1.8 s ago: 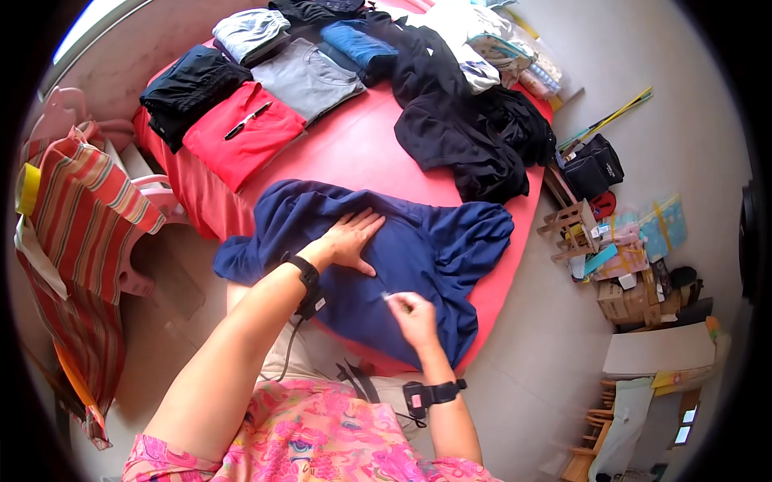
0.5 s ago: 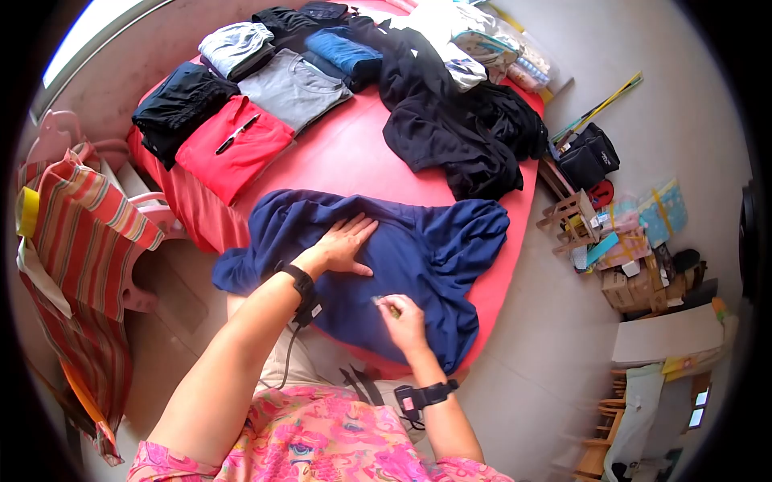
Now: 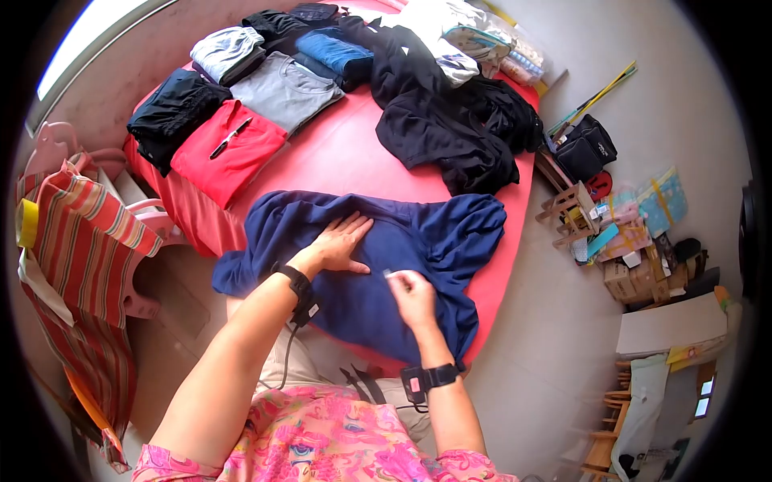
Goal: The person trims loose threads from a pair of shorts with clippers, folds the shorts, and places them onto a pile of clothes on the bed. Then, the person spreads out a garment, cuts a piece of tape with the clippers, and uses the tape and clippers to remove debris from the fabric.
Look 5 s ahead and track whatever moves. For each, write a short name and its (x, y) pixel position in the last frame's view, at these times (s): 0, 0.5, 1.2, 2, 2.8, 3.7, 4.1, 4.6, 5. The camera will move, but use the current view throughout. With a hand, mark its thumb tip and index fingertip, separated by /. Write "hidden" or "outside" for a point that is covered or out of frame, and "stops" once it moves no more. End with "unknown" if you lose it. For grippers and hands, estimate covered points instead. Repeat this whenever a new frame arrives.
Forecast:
navy blue hoodie: (373, 268) (373, 268) (372, 268) (365, 268) (363, 262) (360, 265) (356, 266) stops
small yellow-green thread clippers: (404, 283) (429, 295) (359, 290) (400, 293) (365, 292) (356, 323) (336, 328) (341, 323) (324, 328)
small piece of clear tape: (388, 274) (416, 282) (347, 282) (384, 281) (352, 274) (340, 312) (318, 319) (323, 315) (311, 326)
right hand: (396, 279)/(398, 278) (417, 286)/(417, 287) (358, 282)/(358, 275) (388, 288)/(391, 284) (357, 287)/(356, 280) (345, 317)/(346, 314) (330, 323)/(328, 317) (332, 318)/(329, 313) (322, 328)/(322, 322)

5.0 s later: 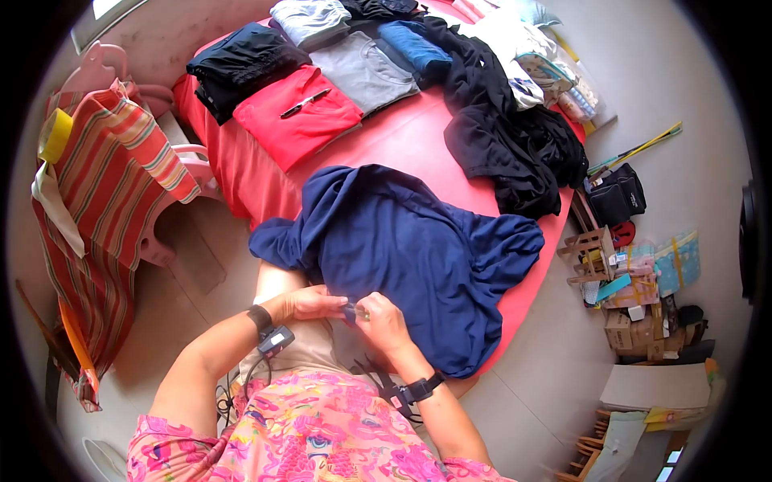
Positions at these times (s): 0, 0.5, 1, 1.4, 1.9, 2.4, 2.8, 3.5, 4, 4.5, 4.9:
small yellow-green thread clippers: (363, 313) (371, 310) (392, 281) (401, 264) (382, 200) (391, 188) (398, 176) (370, 187) (393, 172) (436, 213) (440, 217)
small piece of clear tape: (350, 308) (359, 305) (375, 271) (386, 259) (368, 187) (373, 176) (378, 167) (353, 183) (375, 164) (437, 175) (428, 203)
left hand: (344, 299)/(356, 299) (344, 302)/(357, 304) (344, 301)/(353, 306) (345, 302)/(349, 312) (344, 211)/(350, 174) (343, 223)/(349, 167) stops
right hand: (360, 312)/(362, 306) (365, 306)/(367, 302) (383, 275)/(385, 274) (389, 260)/(391, 259) (370, 194)/(373, 192) (370, 181)/(372, 181) (372, 171)/(373, 175) (360, 182)/(361, 183) (374, 168)/(374, 171) (434, 181)/(434, 181) (432, 208)/(434, 211)

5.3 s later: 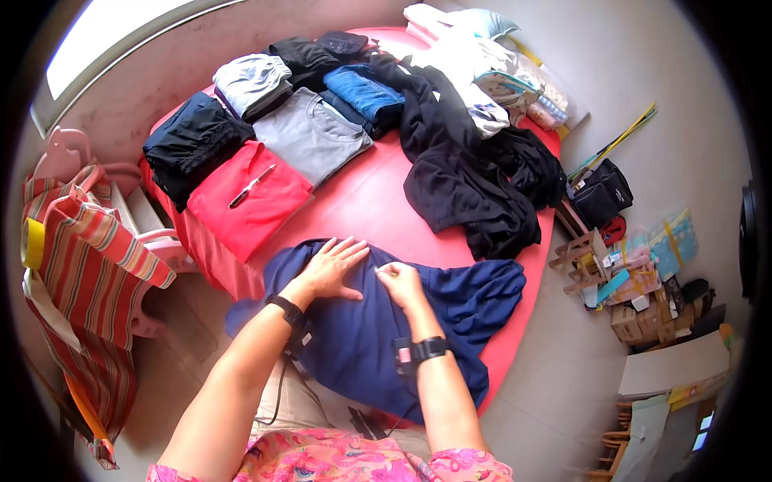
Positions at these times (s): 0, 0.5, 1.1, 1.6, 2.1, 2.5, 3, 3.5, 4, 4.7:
navy blue hoodie: (381, 319) (383, 322) (383, 322) (383, 322) (383, 322) (383, 322) (399, 331) (397, 329) (398, 326) (375, 329)
small yellow-green thread clippers: (406, 284) (409, 281) (411, 278) (387, 287) (433, 333) (468, 366) (505, 401) (483, 402) (439, 435) hidden
small piece of clear tape: (376, 270) (390, 261) (405, 271) (378, 279) (409, 268) (421, 270) (497, 389) (473, 393) (422, 428) (379, 404)
right hand: (382, 269)/(383, 271) (395, 260)/(398, 263) (407, 274)/(412, 274) (385, 283)/(388, 282) (411, 267)/(415, 269) (419, 274)/(425, 275) (495, 390)/(496, 389) (471, 397)/(470, 396) (425, 433)/(427, 430) (385, 409)/(384, 406)

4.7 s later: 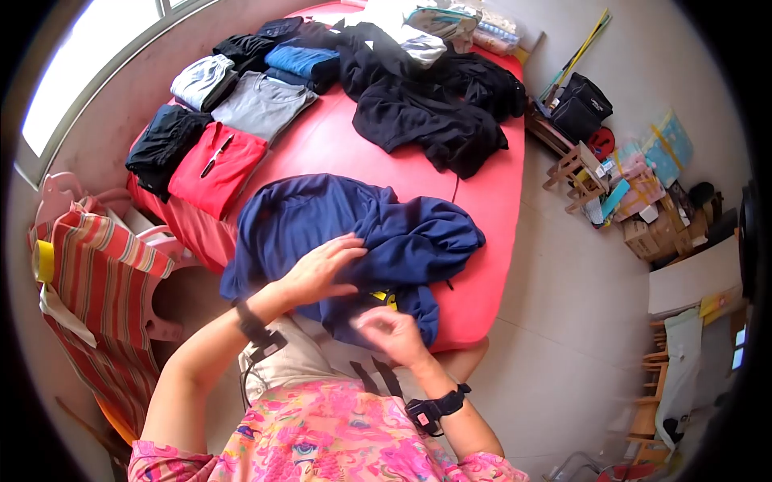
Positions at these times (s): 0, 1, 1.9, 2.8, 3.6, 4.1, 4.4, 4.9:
navy blue hoodie: (344, 251) (339, 253) (347, 253) (359, 259) (352, 260) stops
small yellow-green thread clippers: hidden (365, 277) (404, 279) (487, 322) (391, 292) (423, 276) (456, 271) (410, 266)
small piece of clear tape: (356, 322) (354, 272) (381, 272) (477, 306) (382, 287) (414, 269) (442, 254) (392, 254)
left hand: (348, 290)/(360, 248) (342, 298)/(362, 239) (350, 293)/(362, 242) (362, 318)/(363, 314) unknown
right hand: (363, 326)/(361, 323) (361, 276)/(362, 271) (389, 276)/(393, 271) (476, 311)/(475, 310) (390, 291)/(390, 286) (416, 272)/(420, 272) (438, 262)/(439, 262) (396, 264)/(399, 258)

